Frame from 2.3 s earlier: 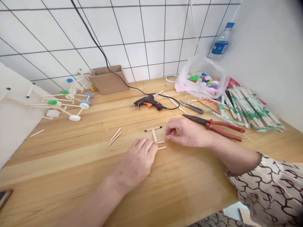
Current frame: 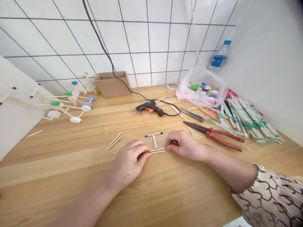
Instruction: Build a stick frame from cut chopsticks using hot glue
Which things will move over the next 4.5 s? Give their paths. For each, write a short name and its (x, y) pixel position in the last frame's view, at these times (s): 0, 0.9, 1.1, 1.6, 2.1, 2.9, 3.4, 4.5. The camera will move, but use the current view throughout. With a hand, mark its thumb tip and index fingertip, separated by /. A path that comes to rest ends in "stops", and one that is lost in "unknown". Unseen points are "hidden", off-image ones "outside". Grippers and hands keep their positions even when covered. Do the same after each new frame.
short cut chopstick piece: (158, 152) (142, 146) (123, 139) (121, 143) stops
left hand: (148, 150)/(151, 155) (132, 147)/(133, 152) (112, 142)/(114, 146) (147, 152)/(147, 154) (152, 149)/(158, 148) stops
right hand: (167, 148)/(166, 149) (166, 148)/(165, 150) (166, 149)/(165, 150) (166, 148)/(165, 150) (164, 148)/(163, 150) (164, 147)/(163, 150) (164, 147)/(163, 149) (161, 148)/(155, 147)

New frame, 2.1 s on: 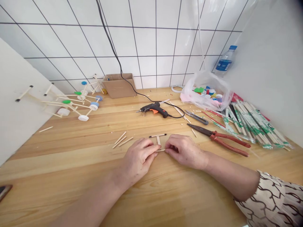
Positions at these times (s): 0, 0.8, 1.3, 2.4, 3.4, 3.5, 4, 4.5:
left hand: (156, 150)/(162, 149) (156, 149)/(162, 150) (157, 149)/(162, 150) (157, 149)/(162, 151) (157, 149)/(162, 151) (157, 150)/(162, 152) (155, 148)/(160, 146) (152, 148)/(161, 139)
right hand: (168, 149)/(167, 151) (168, 148)/(167, 151) (167, 148)/(166, 151) (165, 149)/(159, 148) stops

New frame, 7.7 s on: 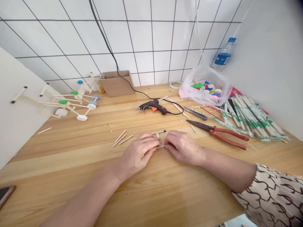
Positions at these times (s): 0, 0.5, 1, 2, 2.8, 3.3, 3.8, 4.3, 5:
left hand: (156, 146)/(164, 145) (157, 146)/(164, 146) (157, 147)/(163, 147) (157, 147)/(163, 147) (152, 147)/(153, 150) stops

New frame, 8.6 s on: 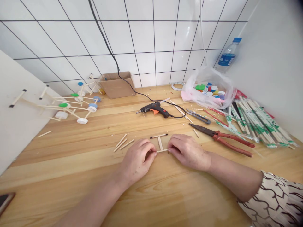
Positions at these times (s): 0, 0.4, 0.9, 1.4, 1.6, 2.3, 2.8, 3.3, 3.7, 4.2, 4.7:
black hot glue gun: (155, 107) (155, 107) (155, 107) (155, 107) (155, 107) (154, 107) (156, 93) (188, 98) (189, 131) (184, 137) (183, 138)
right hand: (170, 147)/(170, 152) (170, 148)/(170, 152) (170, 148)/(170, 152) (173, 143)/(172, 145) (175, 134)/(175, 137) (161, 113)/(163, 112) (164, 106)/(162, 101) (188, 110)/(189, 111) (196, 142)/(184, 132) (191, 147)/(185, 143) (190, 146)/(185, 144)

